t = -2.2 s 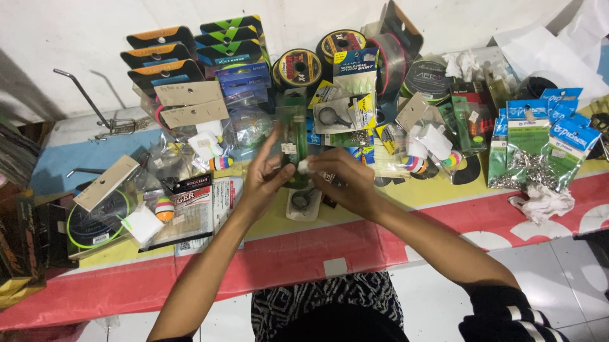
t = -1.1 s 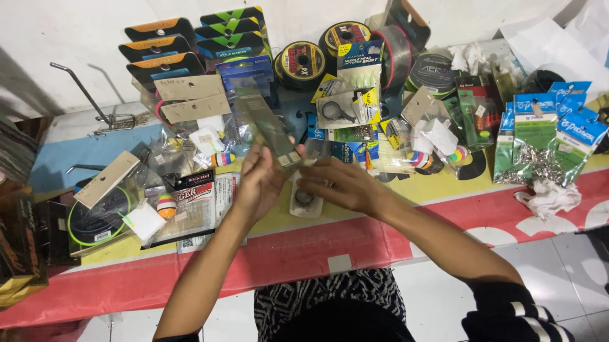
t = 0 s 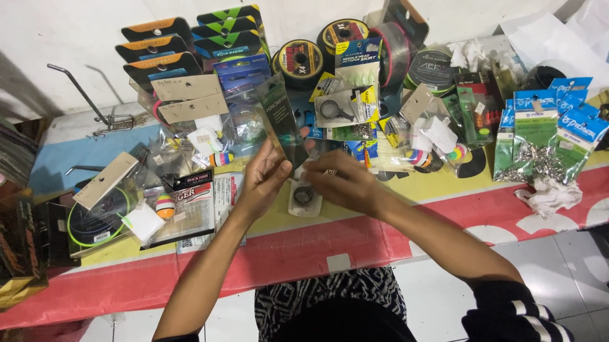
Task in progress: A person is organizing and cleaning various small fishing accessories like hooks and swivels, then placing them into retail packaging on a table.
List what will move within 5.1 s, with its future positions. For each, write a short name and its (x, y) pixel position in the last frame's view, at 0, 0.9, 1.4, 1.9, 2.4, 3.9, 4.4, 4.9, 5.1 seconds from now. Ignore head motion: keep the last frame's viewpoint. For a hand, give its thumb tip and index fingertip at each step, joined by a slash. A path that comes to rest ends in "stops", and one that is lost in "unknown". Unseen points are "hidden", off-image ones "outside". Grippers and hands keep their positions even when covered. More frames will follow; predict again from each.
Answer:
long green lure blister pack: (281, 123) (289, 128) (295, 136) (303, 142) (306, 141) (317, 162) stops
small white tissue wad: (300, 173) (301, 174) (311, 160) (319, 149) (319, 149) (331, 140) (340, 136) (331, 150) (341, 136)
left hand: (291, 162)/(281, 121) (297, 166)/(289, 124) (304, 173)/(294, 127) (306, 182)/(297, 136) (307, 177)/(298, 133) (318, 195)/(309, 143) (319, 198)/(313, 148) stops
right hand: (312, 178)/(303, 178) (308, 181)/(301, 182) (319, 168)/(315, 167) (324, 154)/(321, 150) (323, 156)/(318, 157) (336, 145)/(336, 143) (345, 144)/(345, 140) (337, 155)/(333, 155) (345, 143)/(345, 140)

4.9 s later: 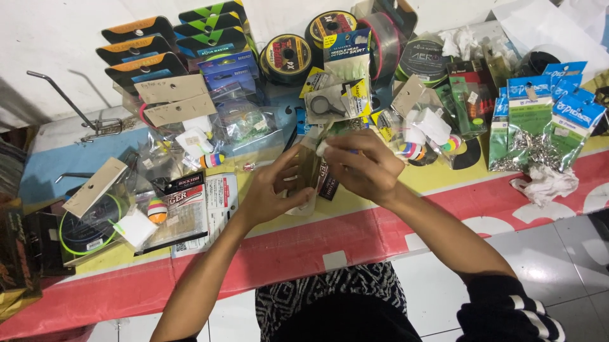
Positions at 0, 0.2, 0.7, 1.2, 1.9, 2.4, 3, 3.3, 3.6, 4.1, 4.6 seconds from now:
long green lure blister pack: (309, 161) (313, 162) (313, 164) (301, 160) (288, 143) (252, 131) (247, 138) (265, 143) (265, 145) (277, 152) (284, 154)
small white tissue wad: (323, 148) (332, 133) (324, 143) (308, 160) (300, 165) (290, 174) (281, 195) (283, 192) (289, 178) (283, 194) (288, 183)
left hand: (312, 195)/(303, 144) (314, 194)/(306, 144) (311, 200)/(306, 145) (300, 193)/(294, 140) (297, 179)/(287, 129) (262, 158)/(251, 118) (243, 150)/(248, 122) (260, 155)/(269, 126) (259, 157)/(271, 128) (275, 164)/(283, 134) (277, 164)/(291, 138)
right hand: (329, 152)/(325, 153) (337, 140)/(336, 137) (333, 150)/(328, 147) (316, 161)/(308, 165) (311, 172)/(301, 172) (300, 178)/(291, 178) (292, 198)/(281, 200) (294, 199)/(283, 201) (296, 185)/(289, 184) (290, 200)/(278, 201) (299, 188)/(288, 188)

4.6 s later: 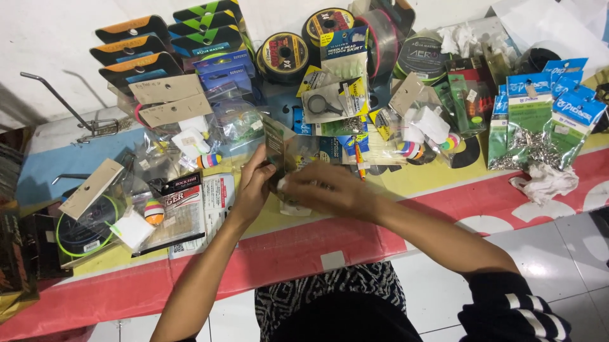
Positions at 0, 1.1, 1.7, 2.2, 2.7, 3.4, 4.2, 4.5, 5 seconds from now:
long green lure blister pack: (280, 155) (286, 162) (257, 152) (340, 62) (474, 57) (453, 64) (443, 65) stops
small white tissue wad: (284, 184) (308, 149) (301, 179) (336, 124) (445, 51) (412, 56) (330, 128) stops
yellow and white rod ring guide packet: (333, 102) (333, 102) (333, 102) (333, 102) (333, 102) (333, 102) (356, 82) (359, 78) (372, 82)
left hand: (273, 166)/(287, 139) (300, 170)/(287, 145) (230, 149)/(277, 137) (279, 159)/(272, 122) (283, 150)/(285, 137) (290, 158)/(290, 148) (290, 158)/(290, 151) (291, 159)/(291, 150) (302, 147)/(296, 130)
right hand: (295, 189)/(283, 190) (311, 152)/(303, 143) (304, 177)/(293, 170) (340, 122)/(342, 121) (451, 53)/(463, 46) (419, 59)/(417, 52) (333, 131)/(333, 93) (332, 130)/(336, 87) (326, 124)/(332, 83)

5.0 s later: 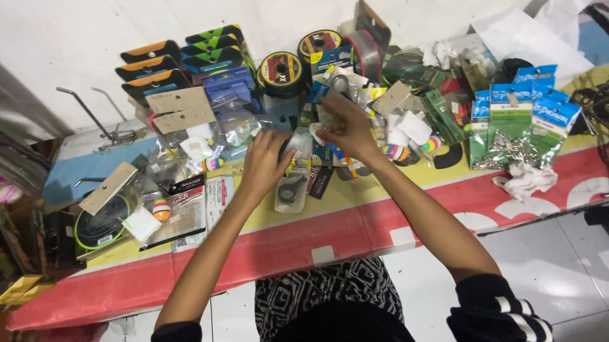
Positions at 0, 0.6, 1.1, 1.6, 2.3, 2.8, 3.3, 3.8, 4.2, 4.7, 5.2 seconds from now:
small green lure blister pack: (306, 118) (298, 122) (282, 143) (287, 147) (288, 146) (286, 140) (288, 141) stops
small white tissue wad: (318, 132) (326, 115) (313, 121) (283, 157) (282, 160) (283, 160) (287, 156) (301, 135) (294, 142) (310, 125) (310, 128)
yellow and white rod ring guide packet: (348, 88) (351, 88) (339, 105) stops
left hand: (295, 151)/(289, 136) (299, 133)/(295, 108) (289, 154)/(277, 140) (289, 151)/(288, 143) (284, 151)/(286, 145) (276, 148)/(289, 144) (280, 151)/(290, 146) (293, 152)/(276, 139) (293, 154)/(279, 146) stops
right hand: (315, 130)/(321, 93) (328, 116)/(324, 101) (317, 129)/(316, 118) (291, 162)/(283, 157) (291, 167)/(280, 162) (289, 167)/(282, 161) (292, 163)/(285, 156) (308, 144)/(300, 137) (303, 149)/(294, 146) (311, 129)/(312, 117) (312, 129)/(310, 116)

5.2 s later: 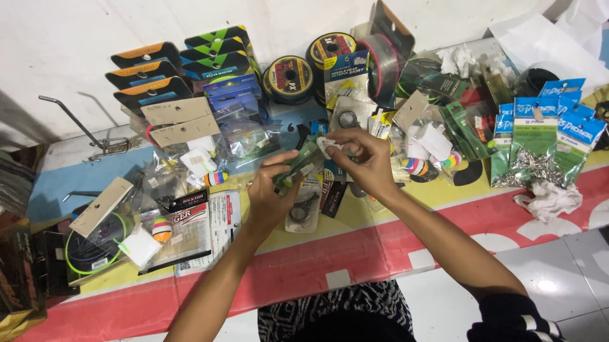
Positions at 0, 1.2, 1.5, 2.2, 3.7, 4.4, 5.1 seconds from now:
small green lure blister pack: (301, 163) (303, 159) (299, 160) (280, 156) (306, 176) (263, 142) (279, 161)
small white tissue wad: (325, 145) (318, 150) (322, 151) (322, 153) (324, 152) (304, 178) (298, 183)
left hand: (303, 172)/(290, 169) (293, 168)/(301, 152) (292, 164)/(301, 151) (293, 165)/(258, 138) (315, 184)/(308, 148) (262, 152)/(249, 130) (288, 167)/(286, 160)
right hand: (327, 146)/(325, 132) (323, 155)/(317, 147) (320, 150)/(318, 141) (323, 156)/(323, 144) (328, 157)/(327, 145) (307, 181)/(302, 173) (306, 186)/(298, 180)

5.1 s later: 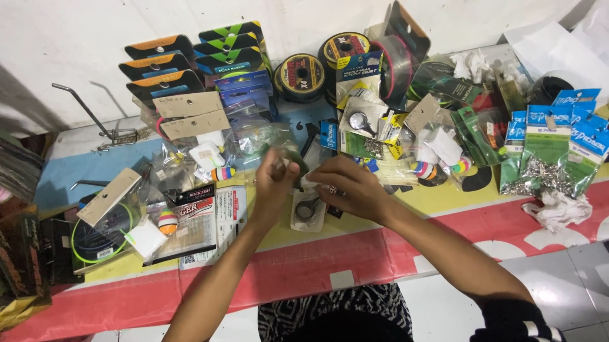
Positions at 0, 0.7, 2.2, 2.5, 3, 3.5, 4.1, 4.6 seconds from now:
small green lure blister pack: (288, 159) (314, 162) (292, 147) (308, 159) (318, 166) (264, 138) (423, 80) (444, 104)
small white tissue wad: (307, 181) (338, 147) (312, 176) (322, 161) (332, 151) (311, 179) (390, 107) (341, 138)
left hand: (298, 165)/(295, 157) (314, 175)/(312, 157) (297, 162)/(285, 136) (318, 175)/(300, 144) (323, 179)/(311, 150) (266, 152)/(248, 139) (316, 171)/(313, 152) (266, 148)/(259, 122)
right hand: (315, 185)/(308, 178) (342, 152)/(343, 143) (317, 182)/(311, 174) (328, 167)/(322, 159) (342, 157)/(335, 150) (316, 185)/(310, 176) (385, 105)/(397, 95) (341, 143)/(346, 128)

